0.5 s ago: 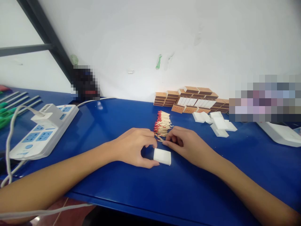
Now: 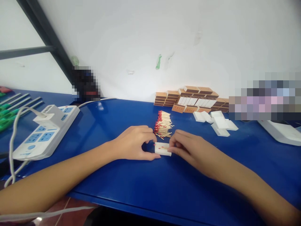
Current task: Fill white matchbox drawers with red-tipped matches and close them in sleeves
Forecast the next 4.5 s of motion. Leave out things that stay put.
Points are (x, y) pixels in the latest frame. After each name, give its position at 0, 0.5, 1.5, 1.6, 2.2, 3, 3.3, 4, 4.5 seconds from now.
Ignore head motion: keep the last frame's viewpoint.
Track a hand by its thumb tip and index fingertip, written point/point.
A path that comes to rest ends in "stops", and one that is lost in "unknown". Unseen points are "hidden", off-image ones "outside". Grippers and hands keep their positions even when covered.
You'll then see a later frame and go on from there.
small bunch of red-tipped matches: hidden hidden hidden hidden hidden hidden (166, 135) (171, 137) (174, 139)
right hand: (171, 145)/(175, 150) (169, 149)/(173, 154) (164, 151)/(168, 156) (164, 150)/(168, 156) (168, 148)/(170, 152) (178, 135)/(176, 133) (170, 136)/(173, 139) (174, 137)/(176, 140) (176, 139)/(178, 143)

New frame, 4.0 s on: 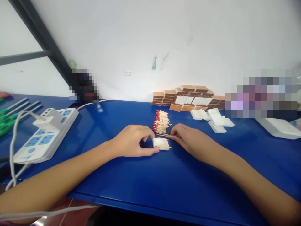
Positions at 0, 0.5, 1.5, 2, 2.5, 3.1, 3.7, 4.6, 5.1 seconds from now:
white matchbox drawer: (161, 144) (161, 144) (161, 145) (161, 147) (160, 145) (161, 145) (162, 151) (161, 147) (161, 147)
small bunch of red-tipped matches: (168, 136) (172, 138) (172, 139) (162, 148) (161, 147) (160, 146) hidden hidden hidden
small bunch of red-tipped matches: hidden hidden hidden hidden hidden hidden (161, 139) (171, 139) (161, 146)
left hand: (158, 151)/(153, 142) (158, 152)/(154, 142) (158, 153)/(154, 142) (159, 154)/(154, 144) (158, 152)/(154, 142) (158, 153)/(154, 143) (159, 159)/(155, 148) (158, 155)/(154, 145) (158, 154)/(154, 144)
right hand: (172, 136)/(174, 138) (174, 138)/(176, 141) (175, 138)/(178, 143) (164, 147)/(165, 149) (172, 146)/(173, 150) (167, 145)/(168, 148) (165, 139)/(167, 140) (179, 137)/(181, 141) (167, 146)/(167, 150)

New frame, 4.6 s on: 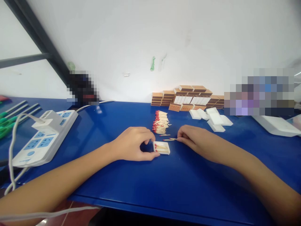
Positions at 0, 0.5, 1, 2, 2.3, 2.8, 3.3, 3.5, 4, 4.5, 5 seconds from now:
small bunch of red-tipped matches: (171, 139) (161, 146) hidden hidden hidden hidden hidden hidden hidden hidden hidden
red-tipped match: hidden hidden hidden (165, 135) (164, 136) (162, 143) hidden hidden hidden hidden hidden
right hand: (179, 137)/(180, 141) (167, 146)/(167, 150) (169, 139)/(170, 140) (172, 137)/(174, 141) (170, 137)/(172, 139) (169, 142)/(173, 145) (172, 136)/(172, 137) (168, 137)/(167, 136) (163, 135)/(159, 135) (161, 134)/(160, 134) (161, 134)/(161, 132)

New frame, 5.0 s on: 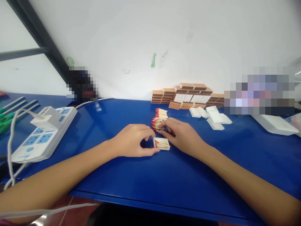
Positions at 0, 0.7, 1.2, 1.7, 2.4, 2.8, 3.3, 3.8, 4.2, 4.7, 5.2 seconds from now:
white matchbox drawer: (161, 144) (161, 144) (162, 144) (162, 143) (161, 138) (160, 140) stops
small bunch of red-tipped matches: (158, 127) (158, 128) (159, 127) (164, 127) (170, 124) (161, 136) (159, 135) (161, 134) (161, 131) (162, 136) (161, 139)
left hand: (158, 150)/(154, 141) (158, 151)/(154, 141) (159, 151)/(154, 141) (159, 150)/(154, 141) (158, 144)/(153, 136) (163, 147)/(156, 132) (158, 138)/(155, 138) (157, 136)/(155, 138) (156, 136)/(154, 138) (152, 129)/(151, 132) (157, 137)/(155, 138)
right hand: (161, 131)/(161, 130) (162, 131)/(165, 133) (162, 129)/(163, 131) (171, 127)/(173, 129) (177, 128)/(175, 129) (167, 137)/(168, 140) (164, 139)/(164, 141) (168, 136)/(169, 138) (171, 134)/(170, 135) (169, 137)/(167, 138) (174, 133)/(171, 132)

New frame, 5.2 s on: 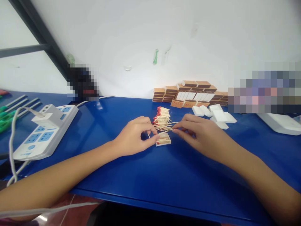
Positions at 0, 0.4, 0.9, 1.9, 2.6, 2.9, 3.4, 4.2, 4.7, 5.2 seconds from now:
white matchbox drawer: (163, 139) (163, 141) (163, 141) (163, 141) (164, 140) (162, 141) (161, 141) (162, 141) (160, 141) (159, 132)
left hand: (159, 136)/(157, 137) (160, 141)/(157, 136) (161, 143)/(157, 138) (158, 139)/(157, 138) (160, 141)/(158, 141) (160, 140)/(158, 140) (160, 140)/(158, 141) (162, 143)/(157, 142) (162, 148)/(159, 136) (158, 138)/(155, 129)
right hand: (176, 132)/(174, 131) (170, 135)/(163, 131) (168, 135)/(166, 138) (170, 138)/(170, 142) (167, 146)/(172, 144) (167, 145)/(167, 142) (167, 146)/(167, 144) (166, 142)/(169, 145) (166, 141)/(167, 143) (169, 132)/(166, 131)

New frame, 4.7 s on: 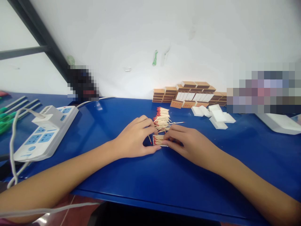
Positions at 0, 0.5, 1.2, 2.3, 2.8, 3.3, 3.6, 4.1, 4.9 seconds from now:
white matchbox drawer: (160, 141) (158, 132) (150, 115) (161, 138) (161, 143) (162, 142) (162, 142) (160, 136) (162, 138)
left hand: (162, 148)/(159, 136) (158, 138)/(154, 129) (149, 120)/(146, 114) (161, 146)/(159, 133) (161, 150)/(160, 138) (161, 150)/(160, 138) (161, 149)/(160, 137) (160, 144)/(158, 133) (163, 146)/(162, 133)
right hand: (165, 141)/(166, 143) (169, 132)/(165, 131) (155, 137)/(147, 137) (174, 128)/(173, 129) (168, 132)/(169, 132) (169, 131)/(172, 133) (169, 131)/(171, 132) (172, 128)/(174, 130) (168, 137)/(167, 137)

